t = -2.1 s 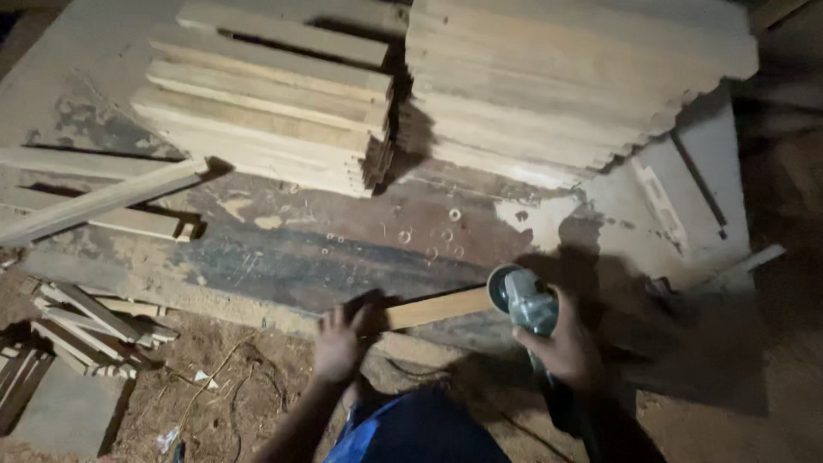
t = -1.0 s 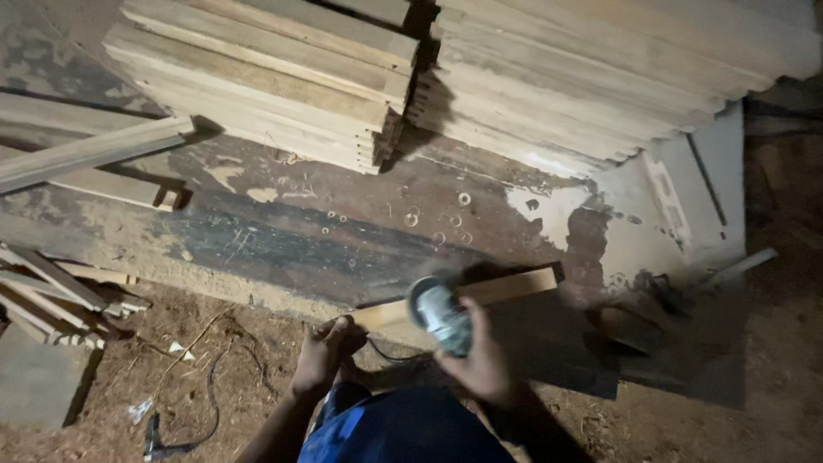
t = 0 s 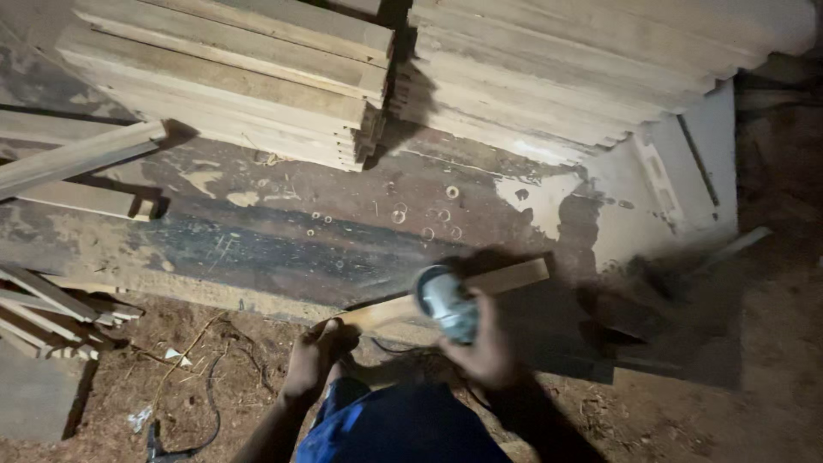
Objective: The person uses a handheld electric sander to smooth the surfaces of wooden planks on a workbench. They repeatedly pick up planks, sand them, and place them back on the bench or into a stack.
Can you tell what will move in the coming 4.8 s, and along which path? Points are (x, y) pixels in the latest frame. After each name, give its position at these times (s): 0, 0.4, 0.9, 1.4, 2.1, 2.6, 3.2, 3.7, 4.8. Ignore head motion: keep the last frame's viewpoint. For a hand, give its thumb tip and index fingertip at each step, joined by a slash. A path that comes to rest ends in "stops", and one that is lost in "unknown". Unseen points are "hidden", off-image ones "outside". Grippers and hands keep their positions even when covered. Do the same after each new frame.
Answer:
handheld electric disc sander: (450, 307) (556, 290) (425, 314) (431, 317) (404, 326) (423, 320) (463, 302) (431, 321) (547, 292)
narrow wooden plank with notched ends: (440, 297) (443, 295) (464, 285) (466, 286) (460, 285) (460, 285) (464, 282) (467, 287) (458, 289)
left hand: (330, 321)/(345, 320) (349, 331)/(357, 323) (338, 297)/(386, 310) (336, 292)/(377, 310) (331, 290)/(377, 315) (330, 289)/(369, 312) (329, 288)/(377, 310) (328, 288)/(377, 311) (321, 296)/(378, 312)
right hand: (444, 342)/(473, 288) (536, 310)/(572, 278) (417, 347)/(445, 287) (423, 351)/(445, 294) (407, 364)/(425, 300) (426, 356)/(444, 298) (455, 328)/(481, 285) (421, 354)/(443, 295) (532, 321)/(565, 291)

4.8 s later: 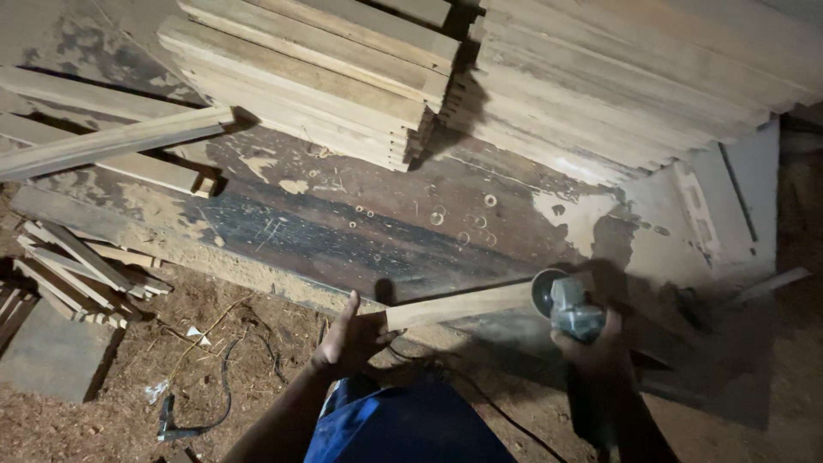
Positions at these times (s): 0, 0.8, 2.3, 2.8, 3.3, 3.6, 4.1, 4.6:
handheld electric disc sander: (575, 314) (545, 318) (588, 312) (605, 317) (600, 311) (560, 311) (477, 329) (617, 306)
left hand: (352, 293)/(403, 315) (352, 295)/(398, 315) (388, 330)/(397, 328) (385, 318)/(392, 325) (385, 316)/(396, 322) (397, 315)/(403, 319) (405, 343)/(415, 329) (387, 334)/(389, 324)
right hand: (558, 341)/(593, 315) (539, 352)/(570, 313) (574, 337)/(609, 303) (591, 345)/(615, 316) (584, 334)/(622, 304) (546, 345)/(592, 301) (467, 349)/(506, 323) (602, 329)/(629, 309)

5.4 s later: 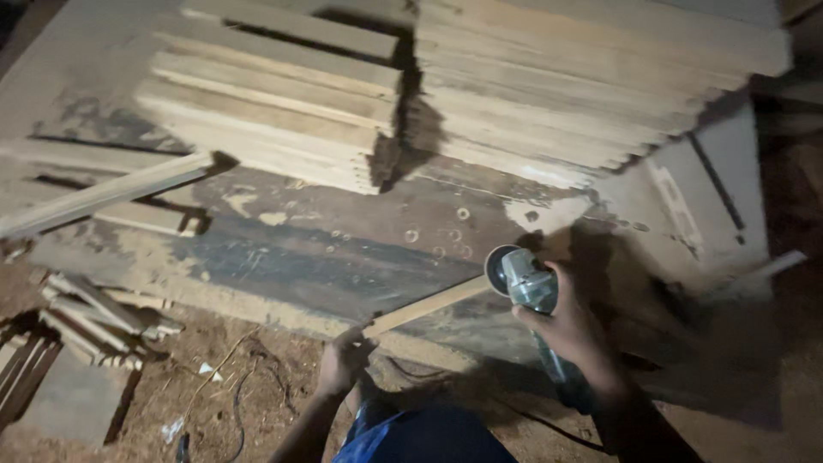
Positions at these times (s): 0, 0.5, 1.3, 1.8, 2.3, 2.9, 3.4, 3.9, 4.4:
handheld electric disc sander: (531, 289) (429, 315) (448, 319) (397, 332) (512, 307) (567, 298) (478, 307) (443, 321) (537, 294)
narrow wooden plank with notched ends: (450, 297) (460, 288) (457, 293) (461, 295) (454, 304) (446, 314) (453, 304) (456, 301) (461, 302)
left hand: (374, 344)/(370, 333) (376, 339)/(375, 321) (372, 337)/(371, 318) (373, 338)/(372, 326) (367, 348)/(367, 329) (362, 356)/(360, 347) (367, 347)/(358, 353) (370, 343)/(367, 329) (373, 345)/(374, 324)
right hand: (517, 312)/(550, 264) (423, 351)/(447, 291) (441, 352)/(467, 294) (397, 367)/(416, 306) (498, 333)/(534, 287) (547, 316)/(578, 282) (468, 339)/(497, 288) (437, 359)/(463, 300) (529, 328)/(559, 283)

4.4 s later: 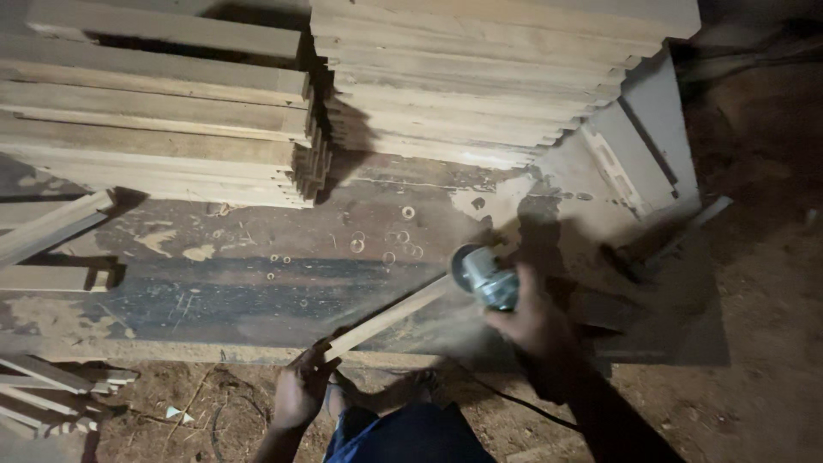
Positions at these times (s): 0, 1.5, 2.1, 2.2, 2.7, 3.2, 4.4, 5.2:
handheld electric disc sander: (491, 282) (383, 347) (490, 296) (500, 290) (608, 274) (547, 314) (363, 310) (397, 311)
narrow wooden plank with notched ends: (418, 300) (424, 296) (426, 301) (425, 299) (422, 303) (407, 296) (403, 275) (409, 286)
left hand: (333, 360)/(330, 338) (335, 359)/(332, 341) (339, 365)/(336, 343) (339, 363)/(336, 341) (334, 370)/(327, 347) (318, 359)/(314, 368) (326, 334)/(325, 316) (327, 333)/(328, 318)
right hand: (488, 317)/(511, 267) (387, 380)/(407, 326) (485, 327)/(504, 272) (499, 325)/(519, 276) (592, 292)/(615, 271) (534, 342)/(563, 304) (365, 347)/(380, 281) (391, 345)/(411, 283)

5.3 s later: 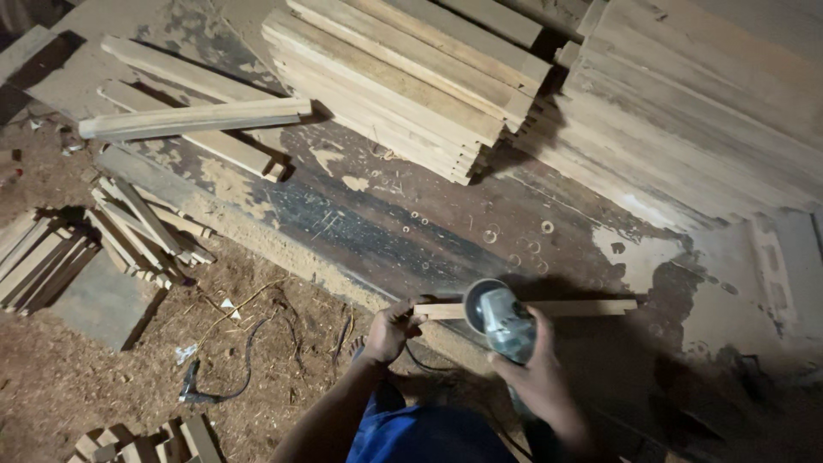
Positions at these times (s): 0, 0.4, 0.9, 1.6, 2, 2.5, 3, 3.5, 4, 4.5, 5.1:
handheld electric disc sander: (505, 324) (458, 326) (582, 336) (614, 340) (567, 333) (482, 330) (633, 340) (699, 400) (640, 386) (602, 345) (593, 340)
narrow wooden plank with notched ends: (522, 310) (514, 310) (497, 314) (495, 313) (506, 315) (504, 312) (501, 314) (453, 299) (451, 302) (441, 304) (443, 306)
left hand: (423, 318)/(428, 303) (411, 321)/(414, 310) (397, 324)/(411, 304) (400, 324)/(413, 301) (408, 323)/(417, 308) (403, 320)/(411, 302) (406, 317)/(416, 302) (361, 292)/(359, 265) (495, 314)/(500, 291) (478, 317)/(483, 287) (486, 320)/(484, 292)
right hand: (490, 359)/(530, 309) (452, 362)/(486, 306) (565, 363)/(614, 326) (601, 370)/(649, 336) (552, 362)/(601, 326) (474, 368)/(513, 315) (621, 365)/(655, 346) (678, 416)/(678, 407) (627, 409)/(659, 380) (584, 376)/(627, 338) (575, 368)/(615, 329)

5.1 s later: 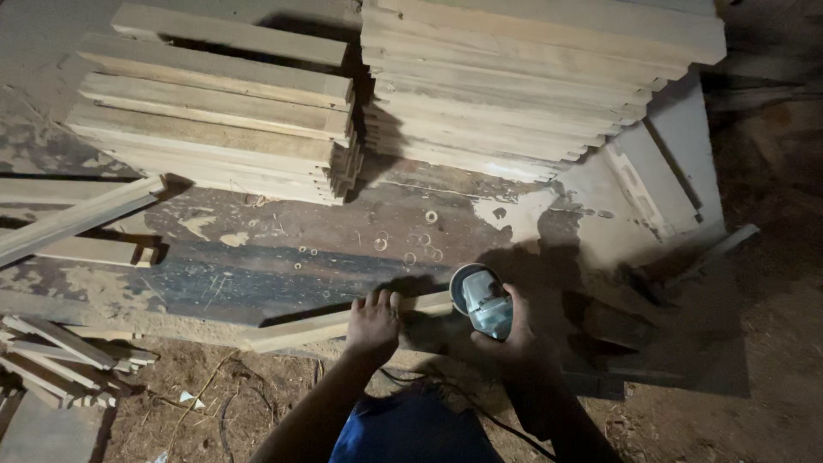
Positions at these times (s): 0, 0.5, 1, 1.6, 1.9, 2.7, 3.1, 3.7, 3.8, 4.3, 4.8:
handheld electric disc sander: (487, 306) (486, 306) (504, 308) (487, 305) (494, 307) (496, 302) (488, 304) (522, 314) (521, 319) (490, 320) (493, 324)
left hand: (398, 320)/(391, 294) (397, 323)/(391, 296) (393, 324)/(390, 301) (405, 326)/(393, 294) (403, 318)/(395, 292) (399, 321)/(394, 294) (404, 318)/(394, 288) (396, 322)/(400, 293) (398, 329)/(400, 302) stops
right hand: (476, 338)/(506, 288) (473, 335)/(505, 283) (492, 339)/(520, 292) (478, 336)/(508, 286) (486, 337)/(516, 289) (487, 332)/(512, 279) (476, 327)/(505, 284) (510, 347)/(547, 301) (509, 352)/(545, 300) (483, 358)/(511, 303) (483, 360)/(514, 305)

